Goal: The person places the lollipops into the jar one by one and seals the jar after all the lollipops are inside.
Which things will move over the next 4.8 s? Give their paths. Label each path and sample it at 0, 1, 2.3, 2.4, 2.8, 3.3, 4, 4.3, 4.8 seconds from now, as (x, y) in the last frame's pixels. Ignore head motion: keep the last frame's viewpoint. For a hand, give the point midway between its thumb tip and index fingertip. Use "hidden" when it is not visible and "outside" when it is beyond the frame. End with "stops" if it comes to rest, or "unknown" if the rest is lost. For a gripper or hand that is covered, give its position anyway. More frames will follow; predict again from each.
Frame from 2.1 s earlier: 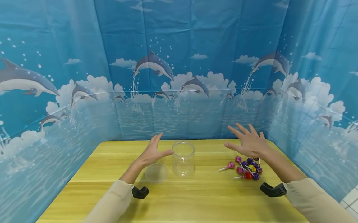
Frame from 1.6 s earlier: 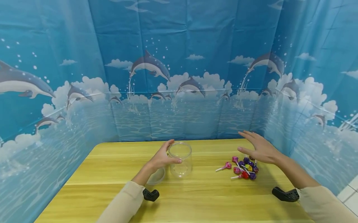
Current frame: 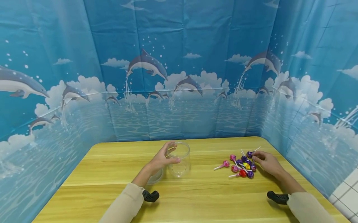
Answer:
purple lollipop: (253, 167) (255, 161) (219, 142) (216, 142) (205, 140) (195, 140) (178, 146) (177, 152) (177, 159)
right hand: (257, 156) (264, 148) (228, 130) (225, 129) (214, 128) (203, 128) (185, 135) (182, 143) (179, 148)

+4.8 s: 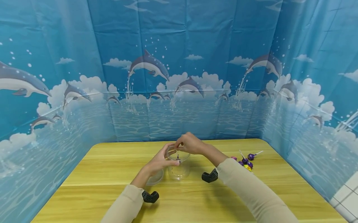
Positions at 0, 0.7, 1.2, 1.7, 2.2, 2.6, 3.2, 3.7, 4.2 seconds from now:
purple lollipop: (178, 160) (183, 167) stops
right hand: (180, 149) (186, 145) (193, 143) (206, 142) (220, 144) (233, 143) (248, 142) (260, 143) (267, 148)

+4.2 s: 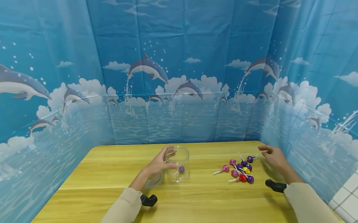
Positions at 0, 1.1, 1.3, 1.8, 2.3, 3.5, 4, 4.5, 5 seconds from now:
purple lollipop: (250, 159) (249, 159) (249, 159) (247, 152) (238, 147) (211, 140) (200, 140) (191, 143) (181, 149)
right hand: (265, 150) (266, 154) (267, 153) (263, 147) (253, 141) (226, 132) (214, 131) (204, 134) (193, 138)

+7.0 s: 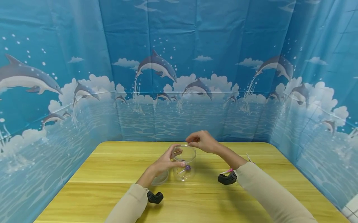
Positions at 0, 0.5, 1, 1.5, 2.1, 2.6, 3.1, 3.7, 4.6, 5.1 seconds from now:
purple lollipop: (257, 169) (257, 169) (257, 169) (257, 169) (257, 169) (257, 169) (257, 169) (257, 169) (256, 164) (247, 156)
right hand: (193, 143) (203, 141) (214, 140) (224, 140) (236, 143) (246, 147) (252, 153) (253, 160) (259, 155) (257, 149)

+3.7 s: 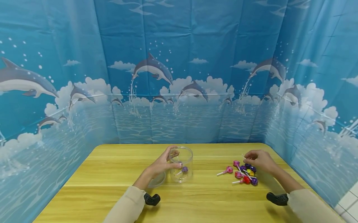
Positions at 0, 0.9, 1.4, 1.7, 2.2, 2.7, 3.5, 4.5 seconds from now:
purple lollipop: (253, 169) (251, 164) (243, 157) (236, 153) (226, 150) (213, 147) (193, 147) (185, 156)
right hand: (249, 160) (255, 156) (252, 149) (248, 146) (239, 143) (227, 140) (206, 139) (191, 148)

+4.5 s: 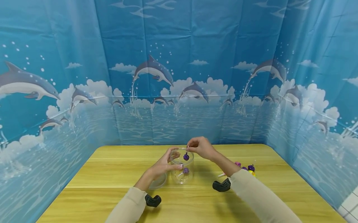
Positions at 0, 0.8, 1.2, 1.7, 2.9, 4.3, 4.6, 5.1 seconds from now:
purple lollipop: (186, 157) (187, 167) stops
purple lollipop: (251, 168) (251, 168) (251, 168) (251, 168) (251, 168) (252, 166) (247, 160) (236, 152)
right hand: (192, 150) (192, 150) (198, 146) (213, 144) (252, 152) (262, 157) (259, 152) (249, 143)

